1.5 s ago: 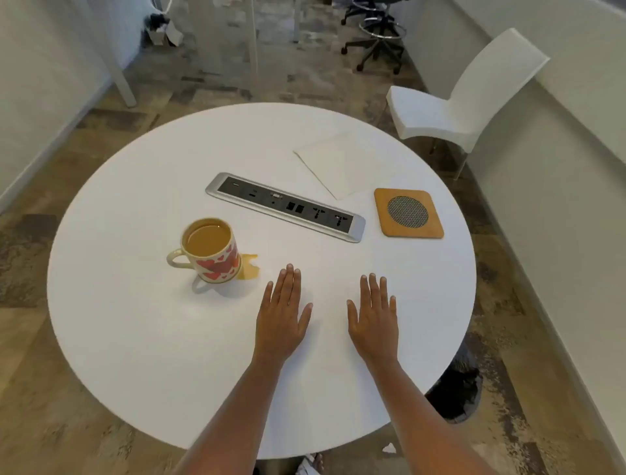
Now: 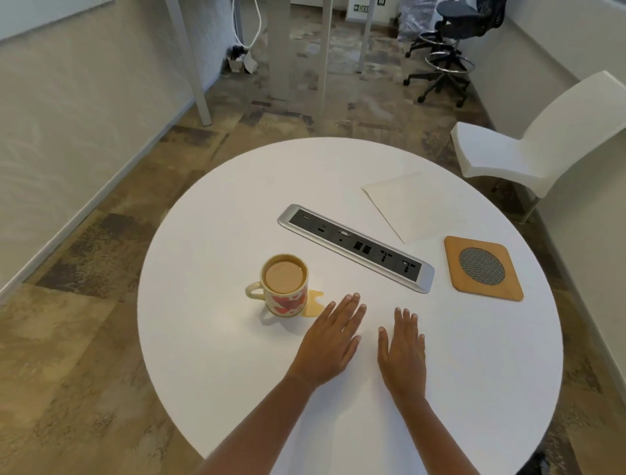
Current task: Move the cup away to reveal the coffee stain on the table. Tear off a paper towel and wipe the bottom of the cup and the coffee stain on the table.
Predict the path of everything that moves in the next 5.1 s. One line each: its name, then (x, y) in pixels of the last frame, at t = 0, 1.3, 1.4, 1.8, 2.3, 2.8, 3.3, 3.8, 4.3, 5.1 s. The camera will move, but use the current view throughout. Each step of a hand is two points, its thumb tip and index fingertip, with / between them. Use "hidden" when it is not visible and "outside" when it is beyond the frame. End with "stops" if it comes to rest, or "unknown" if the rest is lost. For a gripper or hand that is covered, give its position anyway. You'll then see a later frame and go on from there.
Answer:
mug with red hearts: (285, 286) (286, 288) (286, 288) (279, 262) (257, 229) stops
left hand: (362, 332)/(362, 312) (258, 313)/(246, 304) (258, 313)/(246, 304) (247, 279)/(237, 271) (226, 243)/(215, 236) (229, 242)/(218, 234) (227, 241)/(223, 227) (280, 218)/(287, 197) (369, 257)/(372, 240) (389, 245)/(386, 242)
right hand: (383, 330)/(398, 309) (274, 303)/(283, 252) (274, 302)/(283, 253) (264, 277)/(278, 231) (242, 239)/(263, 202) (242, 236)/(266, 205) (240, 236)/(264, 202) (321, 232)/(323, 218) (428, 256)/(422, 255) (418, 241)/(409, 237)

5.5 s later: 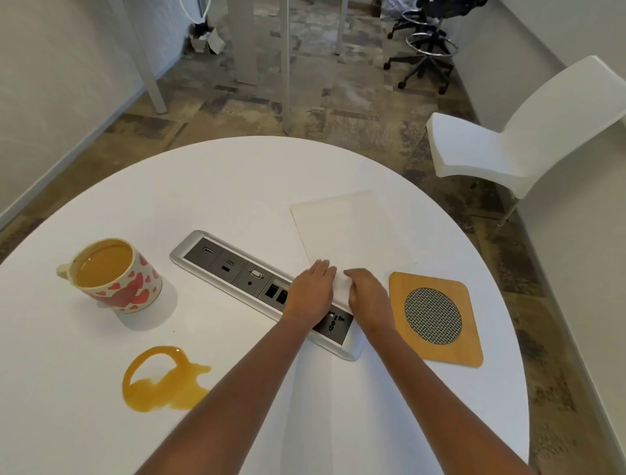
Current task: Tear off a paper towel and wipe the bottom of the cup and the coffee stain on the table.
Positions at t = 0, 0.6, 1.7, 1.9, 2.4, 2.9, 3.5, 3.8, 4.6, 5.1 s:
white paper towel sheet: (350, 240) (350, 237) (347, 219) (353, 209) (338, 237) (313, 282) (271, 298) (252, 300) (222, 294) (216, 285)
left hand: (328, 278)/(333, 263) (346, 276)/(337, 264) (328, 264)/(325, 266) (325, 215)/(324, 218) (271, 194)/(278, 192) (186, 203)/(207, 194) (140, 233)/(192, 252) (125, 230)/(174, 259) (108, 249)/(104, 263) (49, 209)/(48, 204)
right hand: (357, 284)/(347, 268) (386, 312)/(374, 298) (383, 307)/(372, 291) (381, 299)/(367, 278) (389, 241)/(426, 205) (369, 262)/(365, 251) (346, 317)/(326, 308) (320, 327)/(301, 323) (279, 290)/(262, 285) (243, 300)/(246, 266)

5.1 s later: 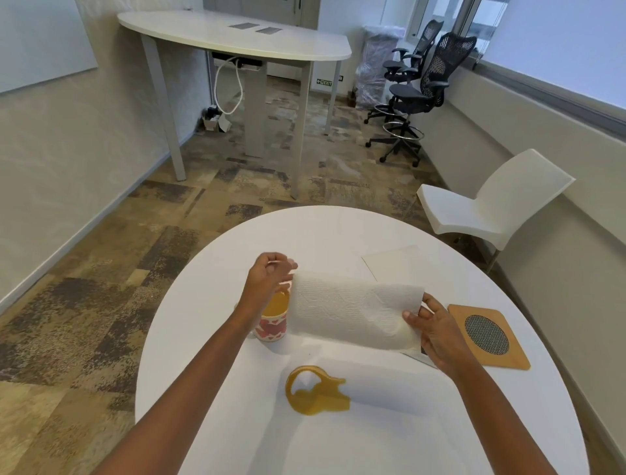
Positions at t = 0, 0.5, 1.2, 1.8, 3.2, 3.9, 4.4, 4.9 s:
white paper towel sheet: (356, 312) (336, 319) (329, 303) (318, 322) (277, 282) (297, 318) (279, 325) (261, 333)
left hand: (292, 259)/(291, 257) (336, 301)/(327, 304) (302, 298)/(308, 286) (303, 303)/(304, 296) (246, 293)/(249, 308) (245, 291)/(245, 312) (246, 290)/(243, 317) (247, 291)/(241, 319)
right hand: (401, 315)/(404, 292) (387, 279)/(386, 259) (337, 312)/(332, 306) (353, 284)/(332, 284) (283, 283)/(274, 293) (294, 329)/(297, 323) unknown

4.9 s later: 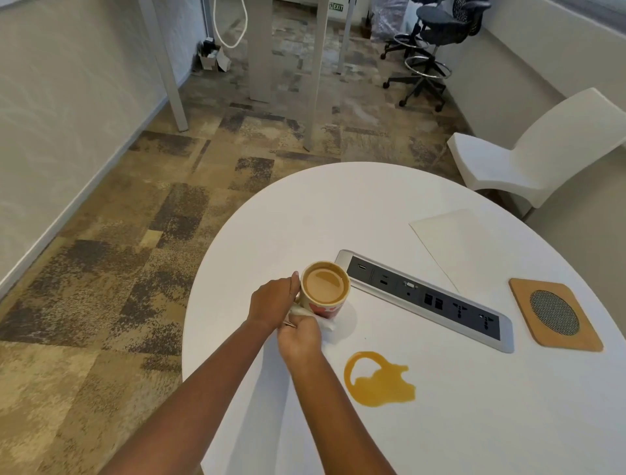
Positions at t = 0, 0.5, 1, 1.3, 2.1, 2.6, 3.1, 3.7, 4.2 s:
mug with red hearts: (324, 290) (325, 288) (327, 291) (325, 289) (327, 289) (326, 291) (328, 289) (331, 294) (337, 291)
white paper towel sheet: (311, 317) (335, 316) (351, 276) (311, 255) (351, 273) (331, 327) (305, 339) (366, 365) (368, 364)
left hand: (294, 271)/(289, 302) (295, 270)/(292, 301) (293, 270)/(292, 299) (290, 273)/(293, 296) (292, 273)/(297, 300) (294, 269)/(299, 299) (297, 267)/(300, 298) (300, 270)/(301, 294) (298, 264)/(296, 285)
right hand: (292, 317)/(293, 307) (341, 321)/(343, 304) (356, 273)/(344, 276) (310, 248)/(305, 258) (350, 273)/(333, 273) (325, 329)/(328, 327) (311, 338)/(312, 332) (354, 372)/(364, 348) (370, 376)/(377, 358)

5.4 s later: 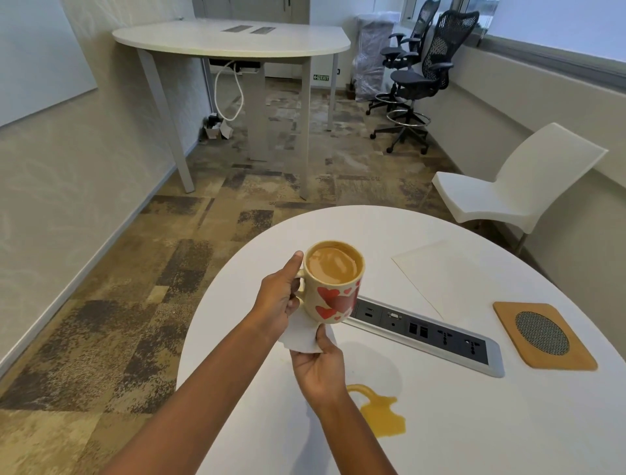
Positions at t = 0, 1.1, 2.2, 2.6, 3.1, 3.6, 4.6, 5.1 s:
mug with red hearts: (332, 282) (329, 293) (309, 295) (318, 298) (327, 303) (305, 296) (271, 297) (286, 303)
white paper towel sheet: (306, 334) (312, 336) (329, 353) (320, 346) (295, 353) (335, 370) (309, 336) (282, 375)
left hand: (300, 252)/(298, 275) (298, 262)/(291, 285) (281, 269)/(269, 292) (287, 270)/(277, 293) (296, 272)/(291, 290) (275, 270)/(264, 292) (246, 281)/(244, 295) (262, 290)/(261, 302)
right hand: (316, 323)/(309, 306) (323, 310)/(315, 303) (339, 339)/(329, 330) (329, 323)/(319, 311) (307, 319)/(297, 310) (338, 359)/(326, 345) (290, 352)/(285, 325) (284, 402)/(264, 382)

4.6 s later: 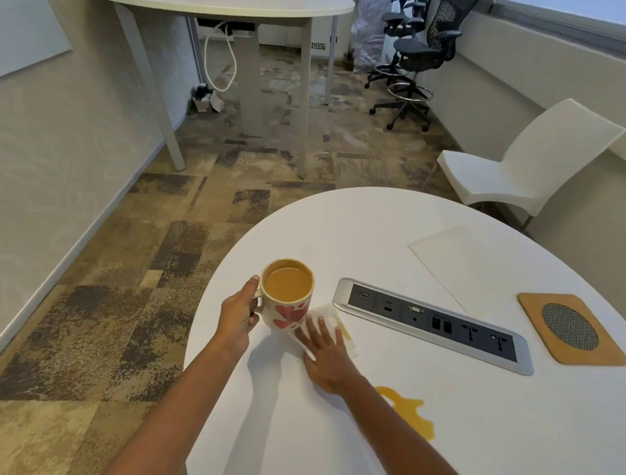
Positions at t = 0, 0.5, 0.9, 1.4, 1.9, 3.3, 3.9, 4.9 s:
mug with red hearts: (286, 294) (301, 299) (313, 314) stops
white paper towel sheet: (325, 333) (300, 379) (319, 417) (412, 363) (422, 328) (379, 379) (399, 407) (425, 473)
left hand: (257, 276)/(257, 293) (274, 285)/(275, 300) (287, 299)/(289, 311) (288, 301)/(293, 314) (267, 302)/(284, 320) (290, 442)/(277, 411) (307, 460)/(289, 429) outside/(285, 434)
right hand: (304, 351)/(298, 321) (304, 409)/(280, 386) (333, 427)/(305, 397) (426, 358)/(406, 358) (427, 338)/(418, 311) (401, 404)/(364, 390) (384, 429)/(383, 392) outside

